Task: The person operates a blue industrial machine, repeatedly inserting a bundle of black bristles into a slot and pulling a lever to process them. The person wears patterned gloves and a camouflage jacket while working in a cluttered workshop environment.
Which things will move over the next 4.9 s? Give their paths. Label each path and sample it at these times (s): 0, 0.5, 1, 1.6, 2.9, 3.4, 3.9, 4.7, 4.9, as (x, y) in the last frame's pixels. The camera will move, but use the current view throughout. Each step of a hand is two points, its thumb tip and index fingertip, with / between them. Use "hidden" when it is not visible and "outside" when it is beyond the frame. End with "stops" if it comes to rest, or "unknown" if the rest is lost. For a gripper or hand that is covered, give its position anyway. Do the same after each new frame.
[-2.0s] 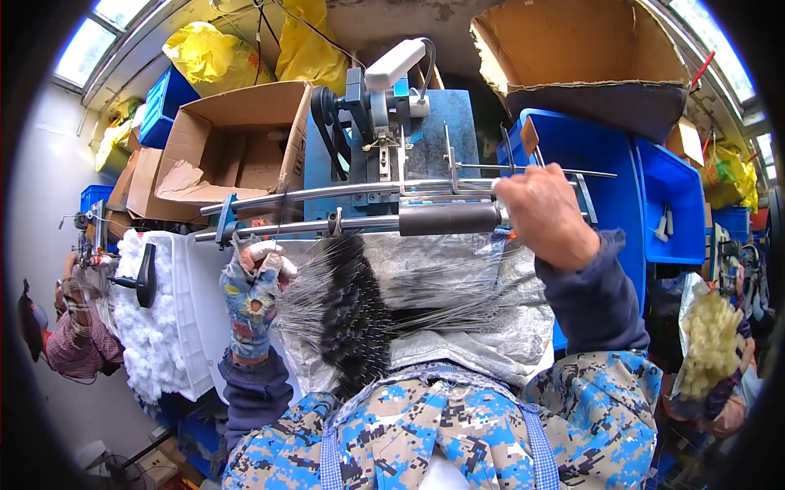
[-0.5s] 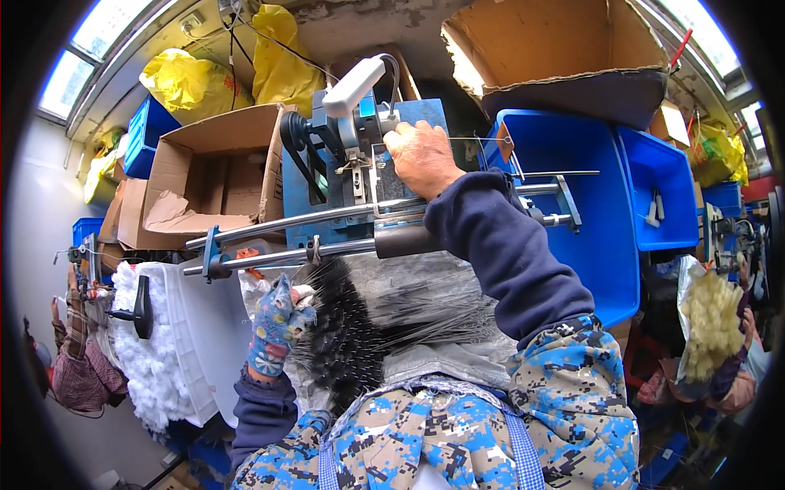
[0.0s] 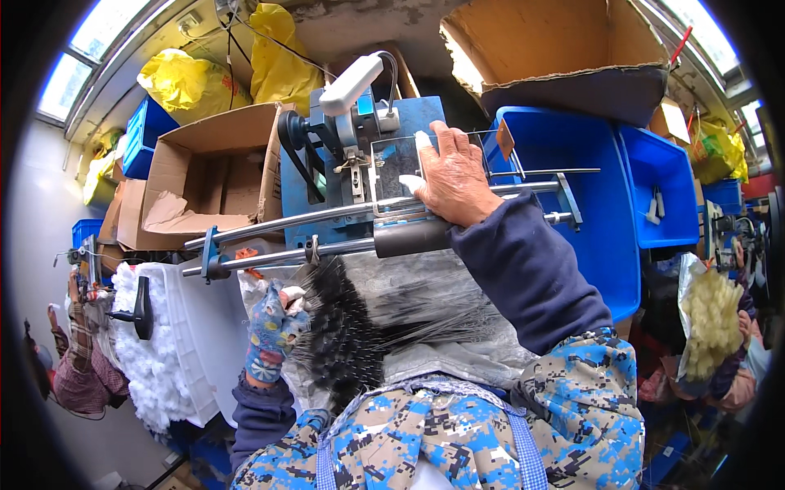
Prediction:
sliding metal carriage with dark grip: (423, 236) (367, 243) (423, 235) (423, 235) (423, 235) (420, 236) (382, 240) (423, 235) (423, 235)
wire brush with black bristles: (442, 135) (402, 137) (454, 134) hidden hidden hidden hidden hidden hidden
wire brush with black bristles: hidden hidden (320, 295) (355, 291) (448, 134) (443, 134) (409, 137) hidden hidden
wire brush with black bristles: hidden hidden hidden hidden hidden (343, 294) (323, 302) (321, 290) (354, 291)
left hand: (302, 305)/(303, 290) (302, 304)/(305, 296) (307, 301)/(304, 292) (342, 322)/(349, 310) (326, 312)/(327, 299) (323, 308)/(323, 296) (308, 314)/(308, 302) (311, 304)/(311, 291) (337, 309)/(337, 296)
right hand: (409, 175)/(424, 136) (354, 187)/(375, 147) (444, 144)/(447, 121) (388, 277)/(366, 273) (393, 149)/(395, 145) (403, 181)/(422, 139) (372, 187)/(389, 146) (403, 274)/(394, 255) (383, 269)/(360, 267)

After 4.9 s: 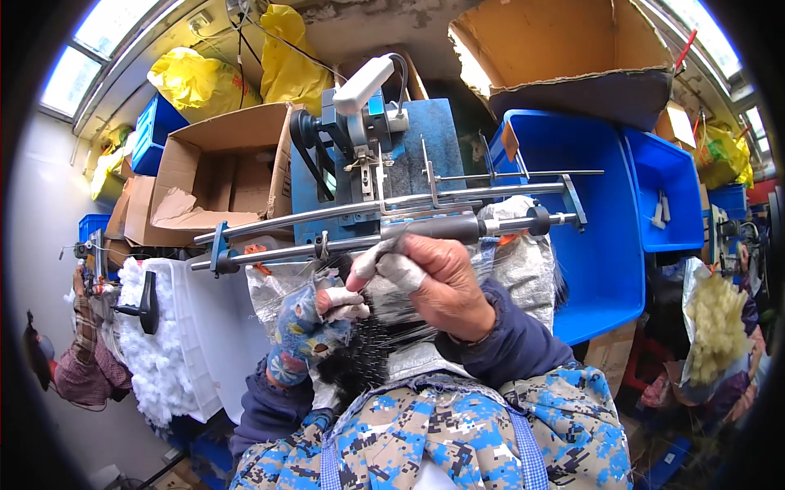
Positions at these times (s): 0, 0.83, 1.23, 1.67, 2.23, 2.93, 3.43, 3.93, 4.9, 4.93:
sliding metal carriage with dark grip: (429, 230) (429, 230) (429, 230) (427, 235) (371, 242) (429, 238) stops
wire brush with black bristles: (361, 288) (457, 138) (456, 138) (447, 135) (407, 139) (462, 155) hidden hidden hidden hidden
wire brush with black bristles: hidden hidden hidden hidden hidden (311, 293) (444, 219) (456, 136) stops
left hand: (344, 307)/(344, 294) (309, 309)/(301, 290) (320, 312)/(313, 291) (310, 310)/(308, 295) (316, 310)/(312, 293) (303, 301)/(302, 289) (327, 301)/(324, 284) (303, 302)/(298, 279) (322, 301)/(320, 286) (322, 301)/(320, 285)
right hand: (389, 265)/(367, 264) (406, 150)/(404, 145) (400, 150)/(396, 145) (415, 177)/(429, 141) (360, 188)/(380, 146) (465, 169)/(462, 166) (446, 205)/(423, 208) (402, 151)/(401, 148) (398, 152)/(403, 142) (401, 151)/(408, 138)

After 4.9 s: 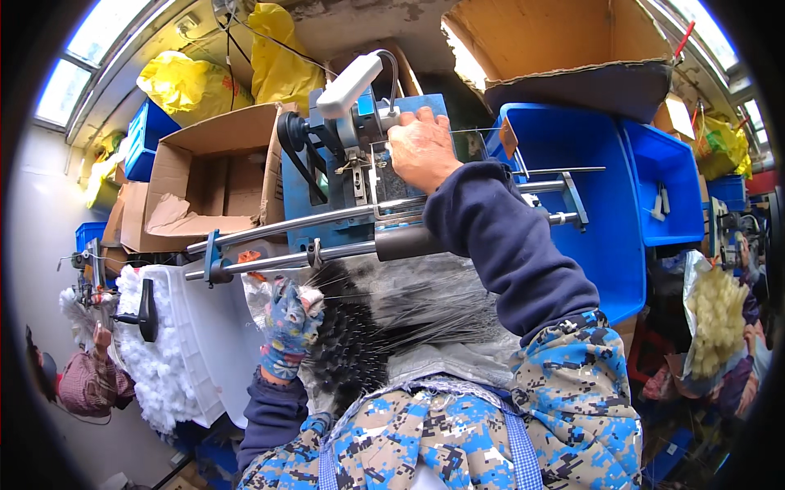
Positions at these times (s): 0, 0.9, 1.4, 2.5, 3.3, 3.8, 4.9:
sliding metal carriage with dark grip: (424, 241) (399, 244) (424, 241) (424, 241) (424, 241) (424, 241) (417, 236)
wire brush with black bristles: (450, 132) (419, 136) (447, 146) hidden hidden hidden hidden
wire brush with black bristles: hidden hidden (310, 297) (454, 139) (454, 140) (455, 132) (436, 133)
wire brush with black bristles: hidden hidden hidden hidden (316, 298) (315, 299) (598, 137)
left hand: (317, 307)/(315, 292) (308, 316)/(305, 297) (301, 302)/(297, 296) (304, 305)/(304, 286) (322, 303)/(323, 289) (322, 301)/(323, 290) (578, 178)/(569, 167)
right hand: (393, 151)/(399, 137) (386, 193)/(400, 148) (458, 158)/(453, 158) (397, 150)/(399, 145) (398, 151)/(395, 148) (402, 148)/(401, 136) (394, 187)/(412, 141)

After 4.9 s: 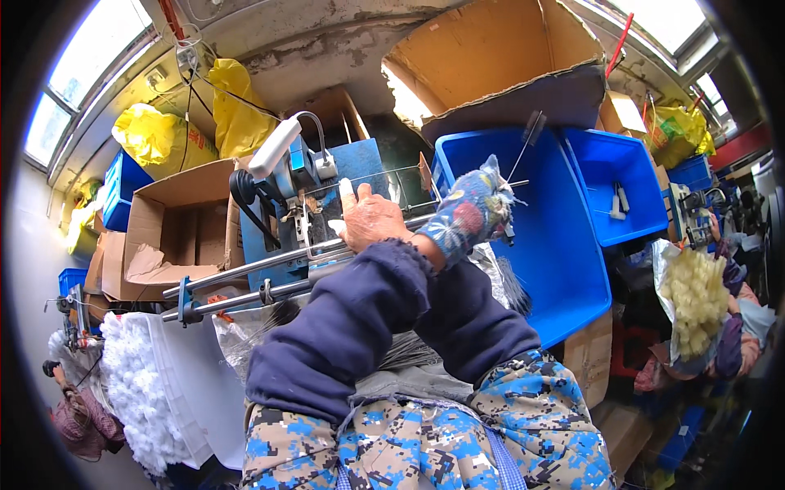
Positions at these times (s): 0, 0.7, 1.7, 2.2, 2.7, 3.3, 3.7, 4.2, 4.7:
sliding metal carriage with dark grip: (356, 268) (338, 276) (358, 272) stops
wire brush with black bristles: (372, 175) (351, 183) (372, 177) hidden hidden hidden hidden hidden hidden
wire brush with black bristles: (520, 154) (494, 192) (208, 281) (267, 310) (349, 191) (385, 177) stops
left hand: (503, 197)/(496, 188) (489, 217)/(484, 193) (217, 301)/(226, 297) (266, 327)/(271, 321) (274, 348)/(274, 333) (286, 348)/(278, 329) (284, 349)/(278, 327) (285, 346)/(284, 328) (284, 345)/(287, 329)
right hand: (338, 227)/(352, 184) (328, 227)/(343, 183) (374, 189)/(372, 167) (353, 306)/(339, 284) (349, 199)/(335, 186) (341, 193)/(338, 188) (341, 193)/(339, 189) stops

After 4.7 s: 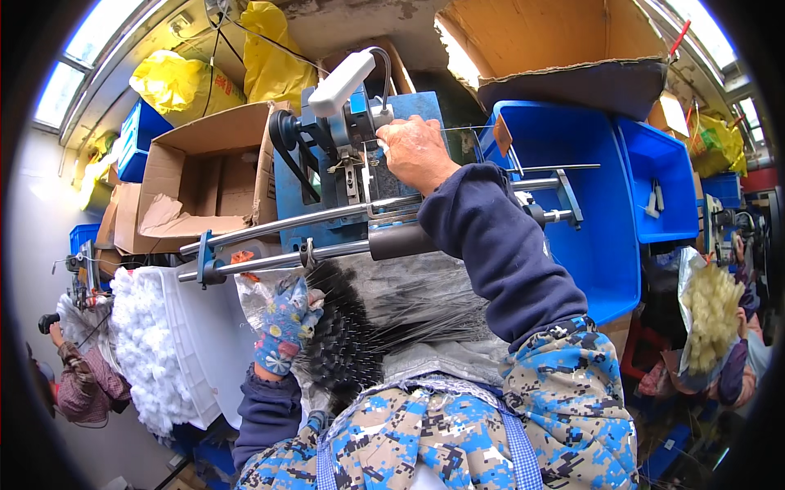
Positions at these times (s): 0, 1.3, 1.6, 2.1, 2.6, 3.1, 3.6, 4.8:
wire brush with black bristles: (446, 130) (432, 133) (408, 136) (371, 144) hidden hidden hidden hidden
wire brush with black bristles: hidden (512, 122) (501, 122) (467, 126) (375, 217) hidden hidden hidden
left hand: (316, 313)/(320, 295) (542, 120)/(533, 117) (527, 123)/(520, 119) (515, 131)/(514, 117) (319, 262)/(328, 220) (261, 397)/(257, 383) (300, 385)/(277, 353) (320, 370)/(308, 323)
right hand: (387, 145)/(384, 142) (438, 176)/(447, 147) (424, 196)/(429, 162) (367, 199)/(368, 167) (453, 130)/(449, 117) (490, 239)/(477, 226) (490, 325)/(494, 316) (447, 334)/(427, 311)

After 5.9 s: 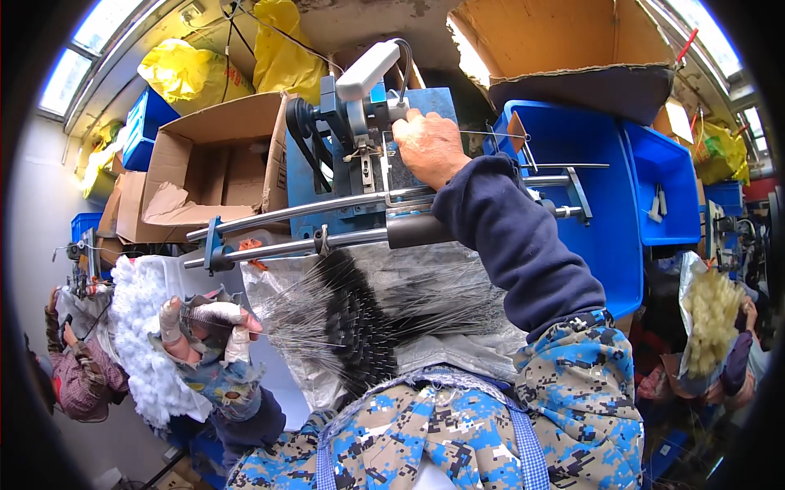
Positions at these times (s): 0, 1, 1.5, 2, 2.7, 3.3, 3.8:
sliding metal carriage with dark grip: (435, 229) (435, 228) (411, 230) (437, 228) stops
wire brush with black bristles: (462, 132) (459, 125) (436, 126) (455, 125) hidden hidden hidden
wire brush with black bristles: (276, 337) (346, 336) (346, 333) (342, 329) (372, 293) (468, 128) (465, 126)
left hand: (243, 321)/(172, 284) (313, 314)/(266, 270) (305, 305)/(261, 261) (295, 303)/(257, 265) (348, 295)/(327, 275) (335, 310)/(336, 294) (317, 301)/(328, 290)
right hand: (407, 140)/(408, 136) (413, 143)/(421, 123) (397, 173)/(417, 130) (428, 170)/(440, 138) (396, 313)/(383, 286) (411, 140)/(410, 135) (408, 142)/(406, 139)

